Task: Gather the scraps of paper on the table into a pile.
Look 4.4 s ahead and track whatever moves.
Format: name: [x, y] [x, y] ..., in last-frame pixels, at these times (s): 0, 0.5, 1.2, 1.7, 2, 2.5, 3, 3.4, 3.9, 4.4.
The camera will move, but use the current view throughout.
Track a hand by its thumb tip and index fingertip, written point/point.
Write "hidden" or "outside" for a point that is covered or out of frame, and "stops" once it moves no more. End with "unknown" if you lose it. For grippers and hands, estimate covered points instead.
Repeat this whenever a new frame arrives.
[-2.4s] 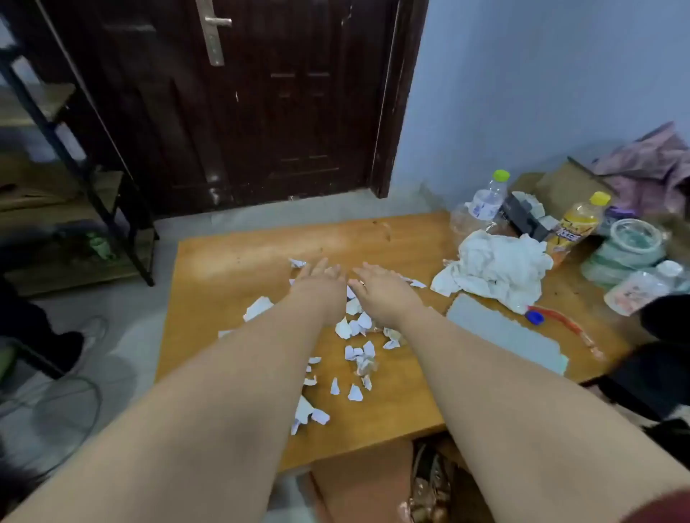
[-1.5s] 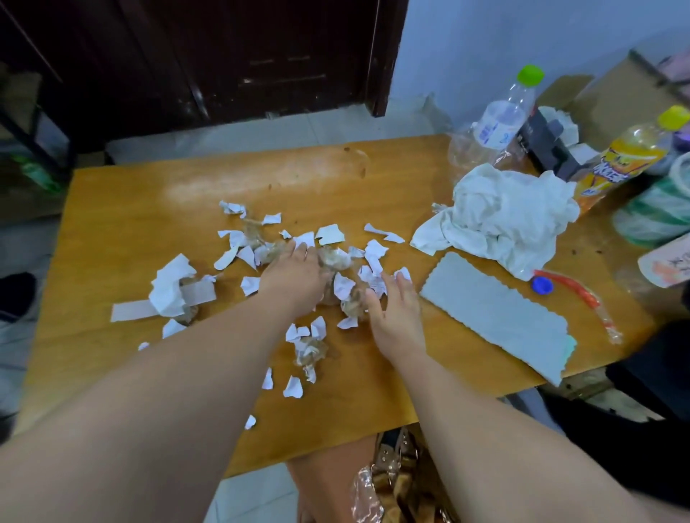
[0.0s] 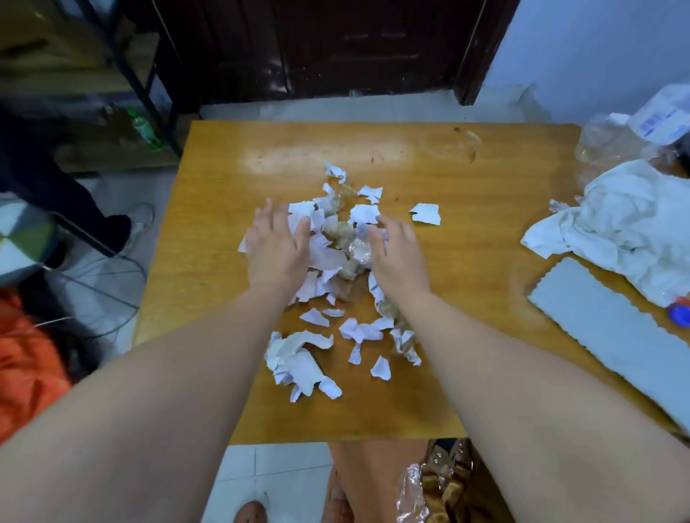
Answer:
pile of torn paper scraps: [334, 259] [331, 264] [327, 265] [329, 279] [325, 283] [324, 283] [324, 286] [303, 269] [300, 260] [302, 261]
left hand: [301, 215]/[280, 199] [285, 202]/[266, 187] [260, 212]/[257, 203] [260, 210]/[257, 202] [259, 211]/[259, 202] [266, 215]/[270, 206] stops
right hand: [371, 225]/[376, 215] [373, 203]/[387, 195] [312, 162]/[311, 170] [358, 171]/[353, 185] [367, 171]/[352, 183] [421, 221]/[407, 230] [457, 325]/[444, 306] [378, 260]/[404, 255] [284, 334]/[345, 329] [366, 277]/[418, 277]

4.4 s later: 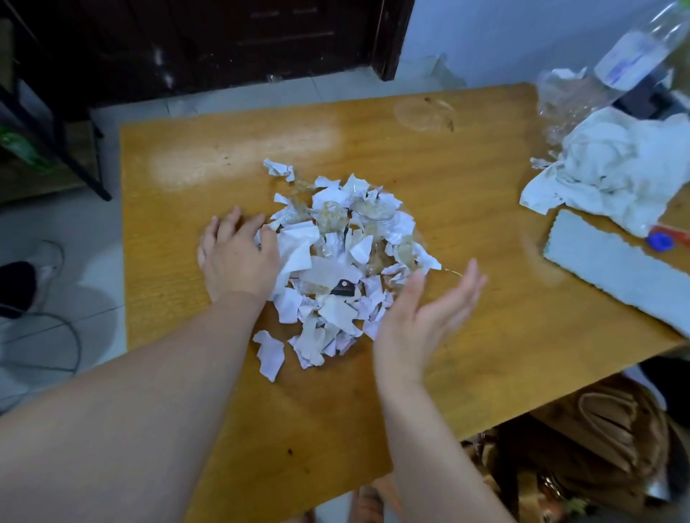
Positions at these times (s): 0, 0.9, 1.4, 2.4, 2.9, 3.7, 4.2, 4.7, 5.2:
pile of torn paper scraps: [336, 270] [332, 262] [327, 260] [329, 262] [344, 254] [333, 262] [333, 260] [313, 271] [258, 294]
left hand: [259, 229]/[260, 215] [259, 230]/[260, 213] [260, 228]/[260, 213] [292, 302]/[250, 281] [288, 209]/[265, 187] [291, 163]/[295, 156] [256, 187]/[259, 182] [238, 179]/[253, 175] [190, 185]/[217, 181]
right hand: [421, 272]/[469, 259] [418, 188]/[421, 174] [416, 198]/[413, 185] [427, 294]/[411, 258] [425, 296]/[413, 259] [417, 302]/[408, 261] [427, 203]/[431, 189] [344, 190]/[342, 176] [258, 195]/[261, 188]

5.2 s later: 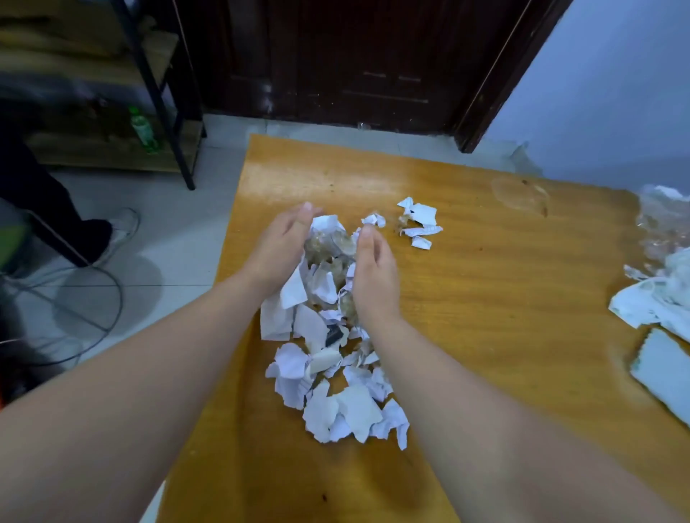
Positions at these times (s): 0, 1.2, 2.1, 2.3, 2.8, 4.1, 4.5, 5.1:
pile of torn paper scraps: [329, 318] [327, 320] [336, 326] [336, 327] [335, 317] [319, 283] [320, 288] [326, 287]
left hand: [307, 201]/[324, 203] [299, 217]/[289, 194] [300, 219]/[287, 198] [301, 219]/[287, 198] [280, 200]/[283, 194] [245, 304]/[241, 274] [250, 301]/[244, 276] [266, 311]/[250, 270]
right hand: [364, 227]/[361, 221] [358, 189]/[344, 201] [354, 184]/[352, 177] [338, 180]/[328, 173] [373, 183]/[357, 181] [296, 354]/[346, 315] [356, 322]/[386, 299] [308, 377]/[338, 338]

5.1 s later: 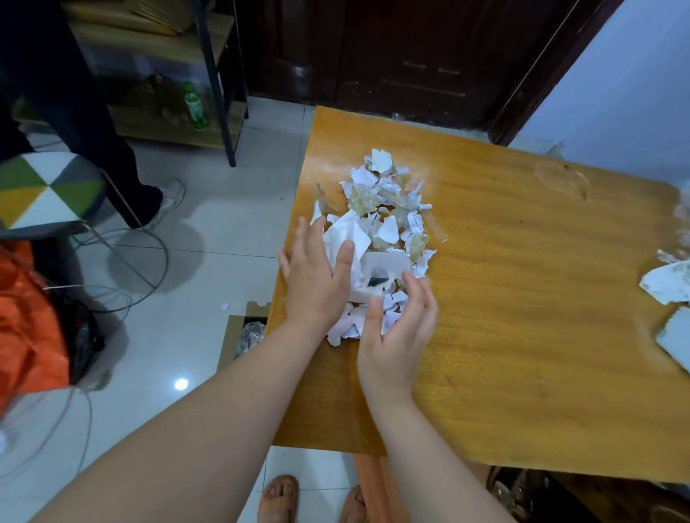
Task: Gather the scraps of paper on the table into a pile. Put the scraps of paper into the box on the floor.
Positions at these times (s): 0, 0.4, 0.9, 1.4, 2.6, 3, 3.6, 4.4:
cardboard box with foil bag liner: [246, 336] [246, 336] [246, 336] [246, 336] [250, 343] [221, 336] [171, 253] [201, 262]
left hand: [347, 239]/[324, 214] [315, 229]/[307, 220] [214, 265]/[221, 267] [176, 314]/[186, 314] [245, 358]/[243, 353] [212, 360]/[217, 353] [131, 276]/[141, 274] [178, 280]/[170, 277]
right hand: [378, 296]/[400, 272] [337, 322]/[347, 288] [213, 253]/[203, 245] [198, 305]/[204, 309] [256, 364]/[261, 356] [244, 348]/[247, 343] [197, 274]/[195, 246] [222, 264]/[222, 244]

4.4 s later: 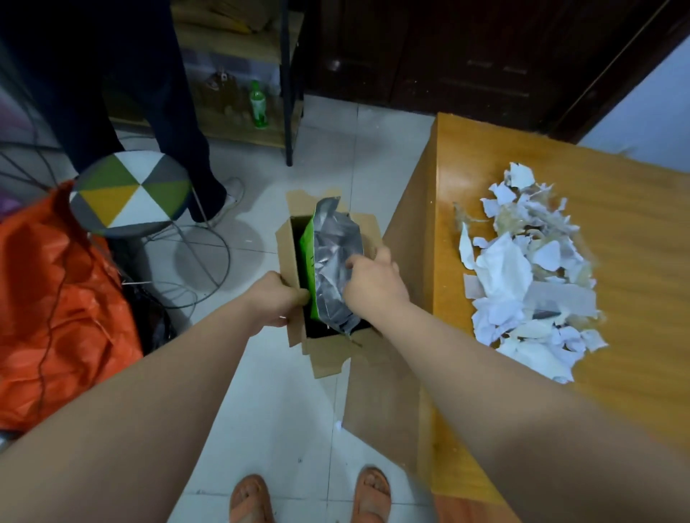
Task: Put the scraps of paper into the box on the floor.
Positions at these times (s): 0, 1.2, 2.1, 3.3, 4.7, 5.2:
pile of torn paper scraps: [530, 275] [525, 267] [514, 268] [525, 254] stops
cardboard box with foil bag liner: [329, 278] [361, 297] [371, 304] [372, 308] [366, 320] [364, 320]
left hand: [308, 296]/[301, 294] [322, 306]/[309, 289] [331, 309]/[318, 295] [335, 310]/[334, 308] [336, 327]/[335, 328] [334, 330]/[333, 329]
right hand: [356, 283]/[350, 260] [497, 334]/[549, 311] [418, 317]/[462, 281] [471, 279]/[480, 246] [402, 399]/[374, 367] [396, 400]/[368, 357]

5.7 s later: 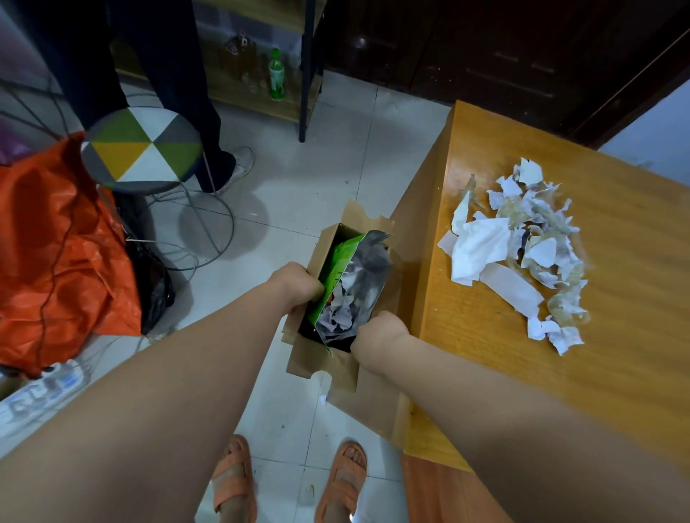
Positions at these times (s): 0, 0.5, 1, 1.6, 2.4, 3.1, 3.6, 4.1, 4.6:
pile of torn paper scraps: [517, 248] [517, 248] [517, 248] [533, 248] [548, 231] stops
cardboard box with foil bag liner: [345, 291] [334, 287] [345, 264] [362, 253] [368, 245] [375, 246] [374, 242] [359, 248] [354, 248]
left hand: [313, 297]/[314, 295] [301, 291]/[298, 291] [309, 273]/[305, 276] [335, 259]/[332, 263] [357, 251]/[359, 256] [353, 250]/[349, 245] [357, 240]/[349, 234] [331, 252]/[333, 256] [325, 258]/[324, 258]
right hand: [372, 345]/[370, 350] [378, 329]/[372, 334] [388, 245]/[360, 226] [447, 244]/[461, 215] [371, 231]/[378, 199] [426, 200]/[410, 180] [409, 167]/[420, 186] [408, 176]/[397, 176] [408, 214]/[385, 217]

